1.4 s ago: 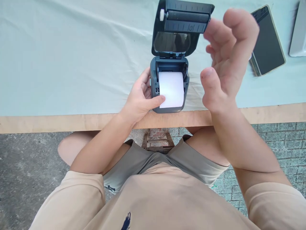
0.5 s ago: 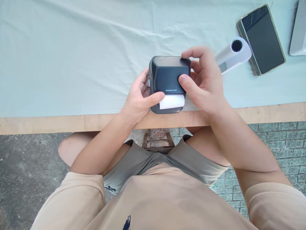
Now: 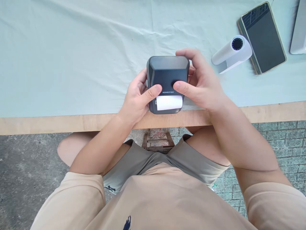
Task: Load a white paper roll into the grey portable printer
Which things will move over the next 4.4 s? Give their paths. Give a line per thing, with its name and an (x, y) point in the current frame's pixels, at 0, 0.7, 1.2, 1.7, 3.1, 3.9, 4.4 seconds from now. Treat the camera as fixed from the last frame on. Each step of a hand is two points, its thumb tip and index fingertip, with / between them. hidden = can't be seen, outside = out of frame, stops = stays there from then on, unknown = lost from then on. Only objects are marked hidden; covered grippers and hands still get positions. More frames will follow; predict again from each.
white paper roll with narrow core: (169, 102) (169, 100) (172, 79) (171, 83) (199, 61) stops
white paper roll with wide black core: (228, 52) (228, 52) (228, 52) (228, 52) (228, 52) (246, 33) (244, 25)
left hand: (162, 82)/(163, 73) (147, 67)/(161, 72) (148, 68)/(160, 68) (151, 69)/(161, 69) (147, 72)/(159, 68) stops
right hand: (174, 86)/(175, 58) (175, 97)/(175, 52) (204, 52)/(194, 77) (174, 83)/(170, 79) (211, 63)/(223, 37) (227, 55)/(275, 2) (251, 26)/(256, 12)

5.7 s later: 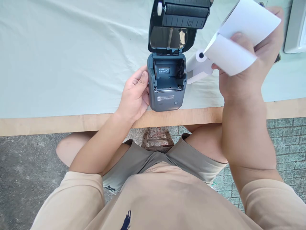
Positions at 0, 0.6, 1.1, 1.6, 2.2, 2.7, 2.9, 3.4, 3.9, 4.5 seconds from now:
white paper roll with wide black core: (246, 27) (247, 30) (254, 31) (270, 24) (263, 20) (196, 58) (178, 69) (163, 73) (173, 71) (169, 72)
right hand: (228, 44)/(245, 31) (224, 47)/(243, 34) (230, 43)/(236, 36) (241, 40)/(246, 22) (286, 9)/outside unknown

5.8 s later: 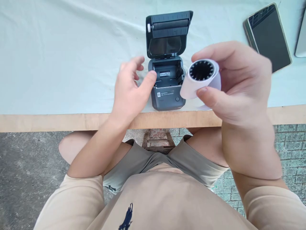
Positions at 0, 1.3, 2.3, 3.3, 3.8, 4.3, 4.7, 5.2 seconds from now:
grey portable printer: (167, 82) (167, 82) (167, 82) (167, 82) (167, 83) (168, 83) (169, 75) (171, 73)
white paper roll with wide black core: (198, 79) (167, 88) (170, 75) (167, 74) (169, 76) (170, 75) (172, 70) (173, 71)
right hand: (191, 93)/(189, 65) (177, 110)/(177, 97) (180, 77)/(169, 60) (189, 61)/(182, 58) (195, 77)/(183, 74) (192, 78)/(179, 71) (191, 73)/(181, 62) (191, 68)/(181, 76)

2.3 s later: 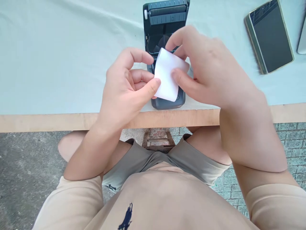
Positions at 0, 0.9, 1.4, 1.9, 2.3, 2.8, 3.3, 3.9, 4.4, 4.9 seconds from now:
grey portable printer: (166, 80) (167, 80) (167, 80) (167, 80) (169, 72) (170, 71) (170, 71) (170, 71) (171, 70) (171, 73)
white paper roll with wide black core: (170, 72) (167, 72) (169, 73) (170, 73) (172, 67) (173, 68) (171, 74) (172, 74) (172, 92) (172, 94)
right hand: (180, 75)/(169, 56) (189, 58)/(183, 55) (195, 74)/(183, 71) (192, 76)/(179, 69) (191, 71)/(181, 60) (192, 65)/(181, 73) (185, 93)/(177, 98) unknown

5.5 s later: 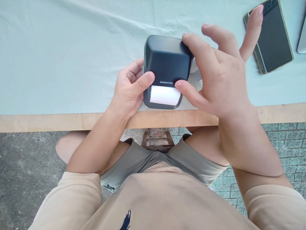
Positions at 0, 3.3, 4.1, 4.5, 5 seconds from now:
grey portable printer: (167, 72) (160, 72) stops
white paper roll with narrow core: (195, 67) (195, 67) (199, 60) (205, 34) (166, 53)
white paper roll with wide black core: (165, 95) hidden hidden (238, 52) (238, 52)
left hand: (153, 71)/(160, 64) (135, 55)/(154, 62) (135, 55)/(154, 62) (136, 55)/(157, 59) (139, 56)/(157, 63)

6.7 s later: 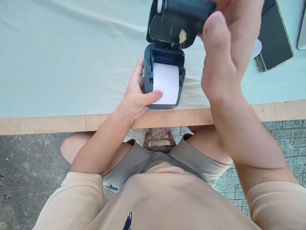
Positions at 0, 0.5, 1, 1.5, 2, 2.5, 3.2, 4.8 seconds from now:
grey portable printer: (164, 75) (161, 74) (162, 75) (162, 72) (163, 74) (164, 75) (159, 72) (160, 72)
white paper roll with narrow core: (166, 79) (163, 94) (164, 94) (162, 91) (167, 72) (169, 74) (213, 48) hidden
white paper roll with wide black core: (256, 49) (256, 49) (256, 49) (256, 49) (256, 49) (256, 49) (256, 49) (182, 55)
left hand: (165, 93)/(156, 55) (157, 73)/(155, 58) (141, 61)/(162, 62) (138, 60)/(153, 66) (141, 59)/(158, 62) (143, 59)/(158, 62) (136, 56)/(155, 62) (138, 59)/(157, 60)
right hand: (210, 22)/(185, 14) (171, 68)/(174, 45) (174, 67)/(172, 49) (167, 91)/(174, 46) (178, 64)/(182, 69) (172, 82)/(164, 67) (191, 55)/(202, 51) (172, 61)/(172, 37)

